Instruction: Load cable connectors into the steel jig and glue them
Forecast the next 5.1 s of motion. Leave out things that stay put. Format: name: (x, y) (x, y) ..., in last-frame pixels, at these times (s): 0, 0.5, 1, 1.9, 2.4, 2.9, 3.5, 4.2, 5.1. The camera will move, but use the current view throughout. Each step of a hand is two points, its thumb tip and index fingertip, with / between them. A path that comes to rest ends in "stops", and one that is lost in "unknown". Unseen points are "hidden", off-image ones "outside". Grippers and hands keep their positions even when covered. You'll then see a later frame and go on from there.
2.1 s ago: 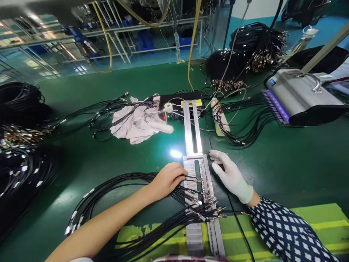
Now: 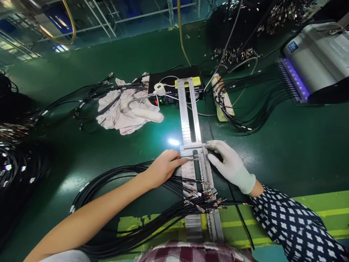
bundle of black cables with metal connectors: (125, 171) (127, 170) (122, 174) (123, 173) (120, 177) (122, 173) (125, 171) (118, 177) (123, 174)
left hand: (179, 162)/(187, 160) (179, 164)/(188, 161) (176, 180)/(179, 176) (180, 167)/(189, 163) (178, 177)/(181, 179) (177, 172)/(187, 168) (177, 172)/(187, 167) (175, 178)/(183, 174) (175, 177)/(184, 171)
right hand: (210, 154)/(205, 148) (210, 154)/(205, 148) (210, 159)/(205, 152) (210, 157)/(205, 152) (213, 162)/(207, 157) (212, 161)/(207, 156) (216, 164)/(203, 161) (214, 163)/(204, 162) (213, 163)/(204, 161)

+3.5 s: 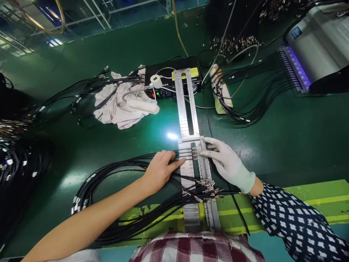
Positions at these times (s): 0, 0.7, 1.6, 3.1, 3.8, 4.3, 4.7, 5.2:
bundle of black cables with metal connectors: (124, 164) (117, 169) (122, 166) (118, 170) (121, 166) (117, 172) (119, 170) (120, 167)
left hand: (176, 164)/(186, 159) (173, 169)/(181, 166) (173, 169)/(182, 163) (174, 171)/(181, 168) (174, 173)/(185, 167) (176, 187)/(180, 186) (172, 178)/(180, 174) (173, 178)/(184, 173)
right hand: (214, 155)/(201, 154) (212, 155)/(203, 154) (211, 154)/(202, 153) (211, 160)/(204, 161) stops

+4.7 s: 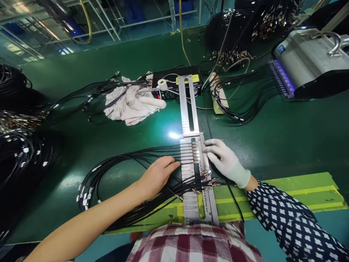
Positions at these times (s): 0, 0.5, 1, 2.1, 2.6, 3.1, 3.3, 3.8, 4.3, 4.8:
left hand: (173, 167)/(180, 165) (174, 167)/(184, 164) (174, 179)/(180, 173) (176, 166)/(184, 165) (176, 167)/(185, 165) (173, 174)/(184, 167) (179, 177)/(190, 167) (182, 173)/(192, 163) (170, 182)/(180, 176) (182, 172)/(189, 170)
right hand: (209, 152)/(203, 153) (209, 153)/(203, 154) (207, 174)/(199, 169) (214, 161)/(210, 161) stops

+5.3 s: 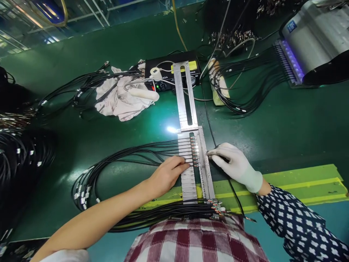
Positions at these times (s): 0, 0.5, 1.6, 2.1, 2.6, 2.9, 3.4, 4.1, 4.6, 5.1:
bundle of black cables with metal connectors: (123, 153) (114, 158) (101, 153) (100, 151) (105, 147) (103, 148) (106, 146) (112, 142) (115, 140) (115, 142)
slotted steel jig with hinged lid: (191, 135) (191, 136) (186, 123) stops
left hand: (181, 170)/(190, 167) (178, 162)/(186, 151) (145, 191)/(146, 183) (132, 178)/(134, 182) (115, 175)/(117, 177) (157, 169)/(161, 164) (175, 170)/(178, 170) (183, 155)/(186, 153) (184, 155)/(187, 154) (177, 160)/(186, 153)
right hand: (212, 156)/(208, 156) (200, 150)/(199, 137) (205, 128)/(198, 127) (204, 128)/(199, 129) (204, 128)/(199, 128) (205, 129)/(199, 129) (210, 133)/(204, 135) (207, 136)/(202, 136) (207, 137)/(202, 137) (206, 137)/(203, 132)

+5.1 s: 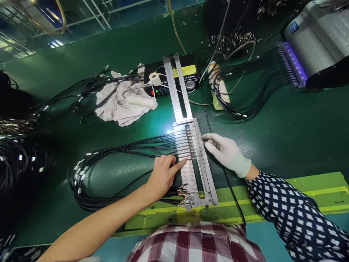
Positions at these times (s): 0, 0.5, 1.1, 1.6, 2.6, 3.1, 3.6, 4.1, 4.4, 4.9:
bundle of black cables with metal connectors: (115, 150) (103, 158) (106, 154) (113, 149) (106, 155) (109, 154) (112, 151) (115, 148) (112, 151) (112, 152)
left hand: (177, 167)/(186, 160) (169, 190)/(170, 191) (177, 172)/(185, 169) (180, 170)/(187, 167) (150, 192)/(155, 189) (161, 194)/(166, 188) (173, 175)/(182, 171) (170, 177)/(181, 170) (173, 190)/(176, 184) (174, 180)/(180, 177)
right hand: (206, 143)/(203, 138) (197, 154)/(197, 143) (207, 148)/(206, 140) (209, 165)/(198, 157) (208, 169)/(197, 162) (208, 170)/(198, 163) (208, 169)/(198, 162) (208, 171)/(195, 168) (211, 172)/(199, 164) (207, 171)/(200, 162)

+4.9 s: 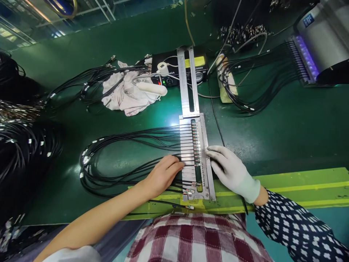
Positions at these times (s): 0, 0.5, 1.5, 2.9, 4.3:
left hand: (180, 168)/(186, 166) (179, 167)/(188, 165) (177, 174)/(183, 170) (178, 181)/(185, 179) (174, 188)/(181, 183)
right hand: (213, 161)/(206, 153) (215, 166)/(202, 163) (214, 164)/(204, 160) (214, 170)/(203, 166) (217, 173)/(204, 166)

